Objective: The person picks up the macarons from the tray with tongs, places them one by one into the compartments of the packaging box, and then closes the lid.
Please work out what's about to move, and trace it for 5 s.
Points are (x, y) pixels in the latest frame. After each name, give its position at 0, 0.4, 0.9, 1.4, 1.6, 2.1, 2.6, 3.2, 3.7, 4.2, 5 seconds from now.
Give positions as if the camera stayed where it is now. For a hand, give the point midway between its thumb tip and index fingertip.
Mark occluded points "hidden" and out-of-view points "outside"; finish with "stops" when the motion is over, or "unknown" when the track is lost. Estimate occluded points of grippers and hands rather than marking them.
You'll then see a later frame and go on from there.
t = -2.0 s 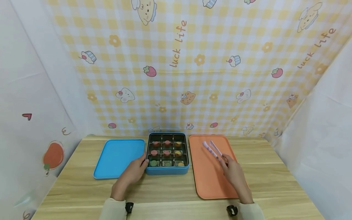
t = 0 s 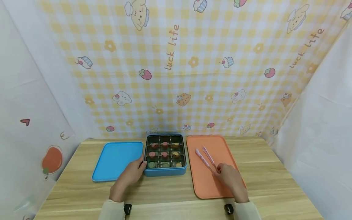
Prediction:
blue square box lid: (118, 161) (118, 161) (118, 161) (118, 161) (118, 161) (118, 161) (118, 161) (120, 161) (117, 163) (112, 164) (113, 156)
left hand: (142, 159) (137, 157) (116, 155) (103, 154) (99, 155) (92, 155) (92, 159) (93, 162) (89, 165) (82, 167) (82, 158)
right hand: (214, 176) (214, 174) (197, 155) (166, 151) (153, 155) (134, 160) (130, 163) (128, 165) (129, 166) (128, 166) (132, 158)

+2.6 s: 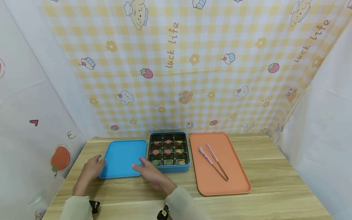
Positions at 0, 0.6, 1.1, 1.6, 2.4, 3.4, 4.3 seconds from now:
blue square box lid: (124, 159) (124, 159) (122, 161) (116, 162) (117, 154) (134, 149) (151, 150)
left hand: (98, 158) (99, 161) (95, 163) (88, 165) (88, 157) (106, 152) (125, 153)
right hand: (133, 161) (132, 163) (133, 164) (132, 164) (136, 156) (155, 150) (171, 147)

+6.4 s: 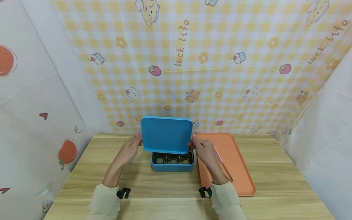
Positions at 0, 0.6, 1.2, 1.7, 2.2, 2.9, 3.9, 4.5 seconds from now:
blue square box lid: (167, 135) (170, 136) (172, 140) (173, 142) (173, 143) (173, 145) stops
left hand: (138, 136) (138, 133) (146, 137) (149, 138) (151, 140) (152, 142) (152, 144) (152, 145)
right hand: (189, 142) (193, 138) (196, 145) (193, 141) (192, 142) (190, 144) (189, 145) (189, 146)

